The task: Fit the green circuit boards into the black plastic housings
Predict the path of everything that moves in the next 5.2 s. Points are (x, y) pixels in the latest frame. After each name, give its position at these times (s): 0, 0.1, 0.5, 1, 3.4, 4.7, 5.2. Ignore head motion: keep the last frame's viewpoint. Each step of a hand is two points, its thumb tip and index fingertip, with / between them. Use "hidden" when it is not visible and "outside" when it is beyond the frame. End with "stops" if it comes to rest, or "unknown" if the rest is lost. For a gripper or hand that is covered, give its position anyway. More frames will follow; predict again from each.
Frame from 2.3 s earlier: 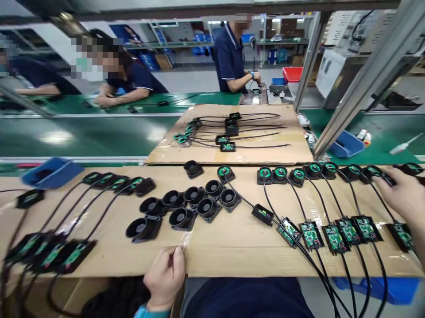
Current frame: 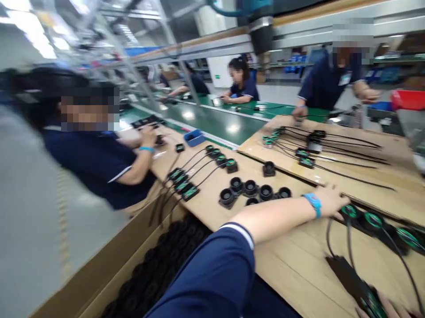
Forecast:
green circuit board motor with cable: hidden hidden hidden hidden (389, 217) (292, 210) (288, 210)
black plastic housing: (284, 193) (284, 193) hidden hidden (286, 207) stops
assembled housing with board and cable: hidden hidden (324, 203) (341, 208) (334, 206) stops
left hand: (342, 217)/(343, 201) (339, 219)/(338, 202) (340, 217)/(331, 204) (356, 226)/(348, 209) (288, 216)/(286, 194) (288, 214)/(289, 199) (285, 215)/(291, 202)

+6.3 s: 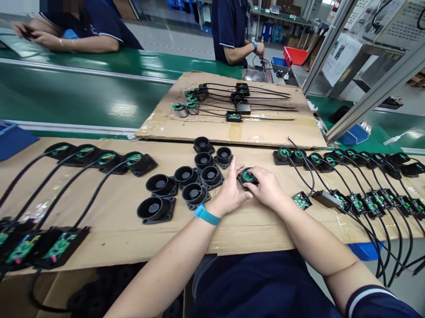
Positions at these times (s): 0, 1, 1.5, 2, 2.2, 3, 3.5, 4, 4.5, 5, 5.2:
green circuit board motor with cable: (248, 177) (249, 177) (250, 175) (263, 159) (267, 155) stops
black plastic housing: (246, 178) (251, 180) (252, 178) (264, 161) (270, 157) (266, 157) stops
green circuit board motor with cable: (179, 110) (179, 110) (179, 110) (179, 110) (179, 110) (179, 110) (175, 107) (275, 133) (254, 191) (258, 190) (258, 190)
black plastic housing: (224, 156) (224, 156) (224, 156) (224, 156) (224, 156) (241, 166) (242, 167) (243, 168) (238, 174) stops
left hand: (253, 199)/(235, 157) (244, 183)/(239, 163) (254, 184)/(252, 180) (265, 167)/(263, 164) (271, 162)/(270, 158) (240, 172)/(243, 162) (247, 174)/(248, 162) (246, 174)/(238, 158) (247, 178)/(236, 159) (247, 180)/(238, 157) (247, 180)/(240, 166)
right hand: (244, 183)/(244, 174) (250, 185)/(250, 174) (308, 209)/(297, 198) (322, 237)/(308, 220) (338, 232)/(322, 216) (217, 126)/(217, 119) (172, 112)/(174, 106) (262, 141)/(275, 115) (256, 196)/(250, 185) (259, 195)/(256, 188) (261, 195)/(259, 189)

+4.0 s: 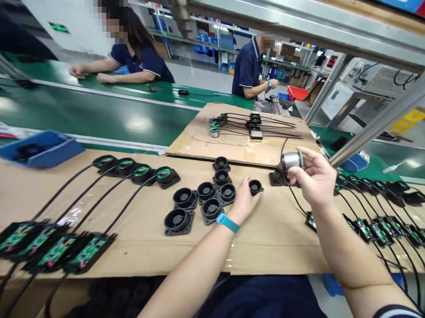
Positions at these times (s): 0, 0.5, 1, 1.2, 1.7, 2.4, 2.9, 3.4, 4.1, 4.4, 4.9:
green circuit board motor with cable: (293, 160) (266, 209) (270, 208) (270, 208) (275, 194) (262, 198) (262, 196) (263, 199) (266, 200) (265, 199) (259, 198)
black plastic housing: (255, 186) (250, 191) (252, 191) (252, 191) (253, 193) (259, 200) (259, 199) (260, 201) (262, 202) (262, 201) (256, 201)
left hand: (259, 192)/(252, 177) (260, 196)/(251, 178) (259, 198)/(253, 176) (260, 198)/(254, 184) (259, 198)/(255, 185) (263, 205)/(265, 191) (263, 208)/(262, 189) (263, 207)/(265, 192) (267, 207)/(268, 193) (266, 208)/(266, 190) (262, 206)/(263, 191)
right hand: (284, 166)/(293, 147) (269, 213)/(263, 203) (271, 213)/(268, 206) (273, 213)/(271, 207) (272, 200)/(273, 187) (262, 205)/(263, 190) (261, 204)/(259, 196) (262, 205)/(262, 196) (266, 205)/(265, 193) (264, 206)/(263, 195) (262, 205)/(261, 195)

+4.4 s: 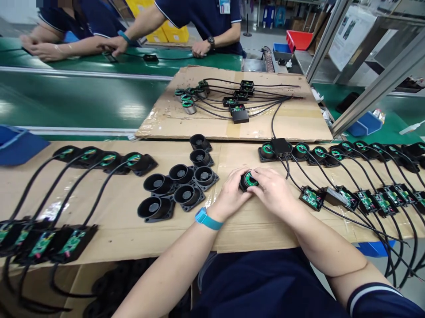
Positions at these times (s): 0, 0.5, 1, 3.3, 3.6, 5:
green circuit board motor with cable: (250, 178) (245, 178) (251, 176) (268, 148) stops
black plastic housing: (248, 181) (243, 180) (249, 177) (267, 151) stops
assembled housing with board and cable: (66, 154) (66, 154) (66, 154) outside outside (3, 149)
left hand: (252, 188)/(250, 169) (248, 187)/(247, 171) (252, 200)/(238, 162) outside (18, 154)/outside unknown
right hand: (248, 187)/(247, 174) (247, 186)/(247, 174) (246, 183)/(247, 173) (137, 294)/(123, 285) (152, 280)/(150, 269) (142, 272)/(132, 273)

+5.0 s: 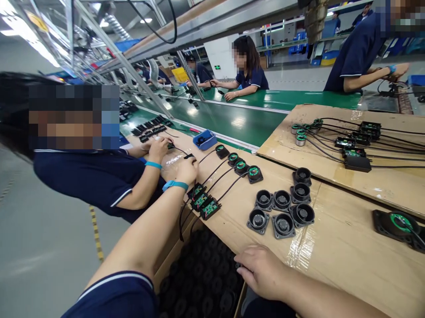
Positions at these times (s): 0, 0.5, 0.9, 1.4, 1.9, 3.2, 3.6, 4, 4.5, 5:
green circuit board motor with cable: (300, 139) (300, 139) (300, 139) (300, 139) (300, 139) (369, 147) (343, 269) (350, 268) (326, 275) (317, 265)
black plastic housing: (258, 221) (258, 221) (258, 221) (258, 221) (258, 221) (253, 212) (317, 277) (314, 263) (308, 263) (314, 269)
assembled housing with board and cable: (233, 159) (233, 159) (233, 157) (226, 154) (221, 153) stops
assembled housing with board and cable: (254, 173) (254, 173) (255, 170) (244, 161) (239, 162) stops
right hand: (240, 271)/(233, 264) (238, 272)/(234, 267) (240, 269)/(234, 265) (241, 269)/(234, 264) (239, 271)/(234, 265) (350, 164)/(363, 135) (344, 284)/(341, 264) (348, 280)/(345, 259) (327, 295)/(324, 265) (316, 286)/(317, 261)

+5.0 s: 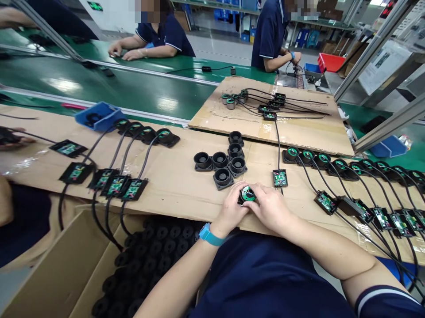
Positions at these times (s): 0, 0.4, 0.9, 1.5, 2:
green circuit board motor with cable: (248, 193) (248, 193) (248, 192) (246, 193) (257, 188)
black plastic housing: (246, 196) (246, 196) (246, 195) (247, 196) (253, 189)
left hand: (248, 201)/(248, 185) (254, 202)/(251, 185) (255, 204)/(246, 181) (257, 209)/(243, 175) (232, 210)/(226, 181)
right hand: (246, 203)/(246, 189) (262, 207)/(250, 183) (250, 204)/(243, 181) (245, 203)/(242, 192) (249, 199)/(248, 188)

